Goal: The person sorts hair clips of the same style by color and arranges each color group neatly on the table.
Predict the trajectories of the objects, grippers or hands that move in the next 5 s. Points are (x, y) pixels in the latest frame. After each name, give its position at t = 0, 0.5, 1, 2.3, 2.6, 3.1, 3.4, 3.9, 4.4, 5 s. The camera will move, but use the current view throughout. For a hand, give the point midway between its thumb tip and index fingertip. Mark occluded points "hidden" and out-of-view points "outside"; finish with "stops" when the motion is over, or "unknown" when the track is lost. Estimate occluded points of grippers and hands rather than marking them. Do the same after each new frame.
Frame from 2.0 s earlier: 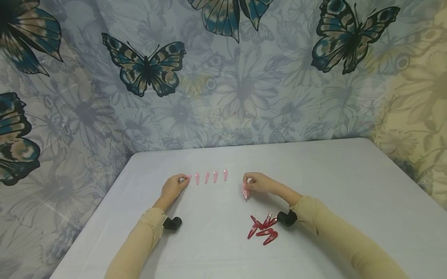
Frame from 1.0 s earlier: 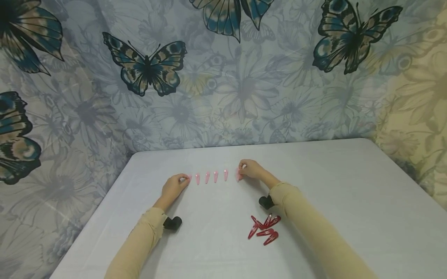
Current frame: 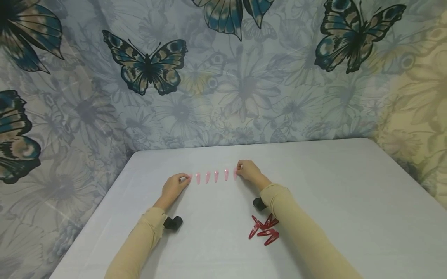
right hand: (244, 172) (243, 172) (244, 173) (243, 174) (243, 174) (243, 172) (242, 169) (250, 174) (254, 191) (261, 204)

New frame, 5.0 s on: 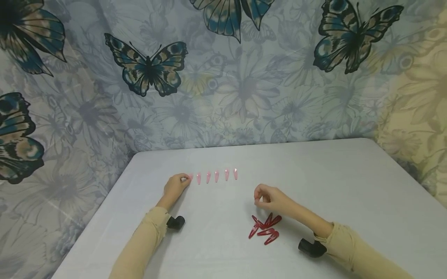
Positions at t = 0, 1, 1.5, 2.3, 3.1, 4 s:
red snap hair clip: (258, 222) (258, 222) (259, 224) (259, 220) (259, 213) (257, 213)
right hand: (261, 203) (265, 223) (263, 224) (265, 221) (266, 214) (264, 212)

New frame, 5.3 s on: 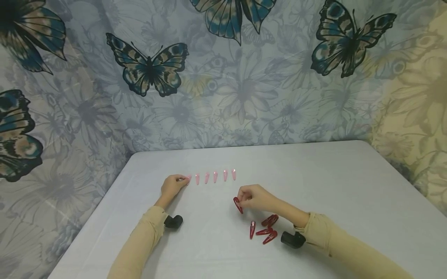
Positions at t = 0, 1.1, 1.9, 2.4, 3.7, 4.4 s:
red snap hair clip: (238, 205) (234, 206) (230, 198) (215, 192) (209, 188) (214, 187)
left hand: (194, 181) (194, 178) (225, 203) (236, 224) (254, 231) (224, 213)
right hand: (246, 205) (242, 206) (237, 198) (222, 192) (216, 188) (222, 188)

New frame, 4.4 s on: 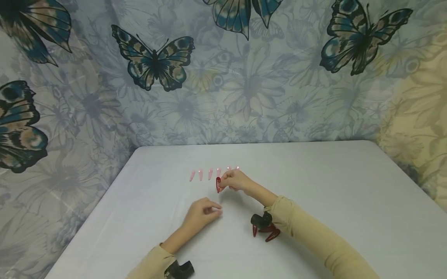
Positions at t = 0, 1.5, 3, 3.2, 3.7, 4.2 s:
red snap hair clip: (218, 184) (191, 188) stops
left hand: (228, 211) (191, 190) (195, 189) stops
right hand: (225, 186) (199, 189) (222, 177) (235, 173) (256, 189) (265, 212)

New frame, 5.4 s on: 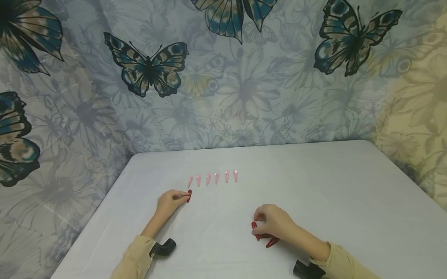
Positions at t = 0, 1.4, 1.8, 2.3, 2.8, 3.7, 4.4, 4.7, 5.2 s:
red snap hair clip: (256, 231) (250, 218) (236, 209) (217, 204) (206, 199) (198, 195) stops
right hand: (260, 228) (256, 217) (243, 207) (224, 203) (213, 199) (205, 195) stops

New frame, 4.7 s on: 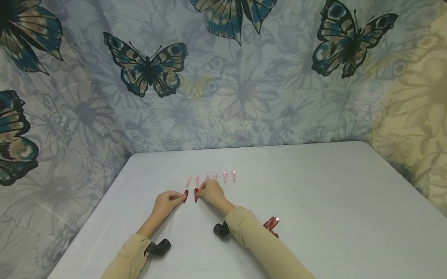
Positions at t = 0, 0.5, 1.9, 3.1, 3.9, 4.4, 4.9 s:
right hand: (204, 195) (205, 196) (220, 171) (255, 192) (271, 209) (273, 215) (276, 219)

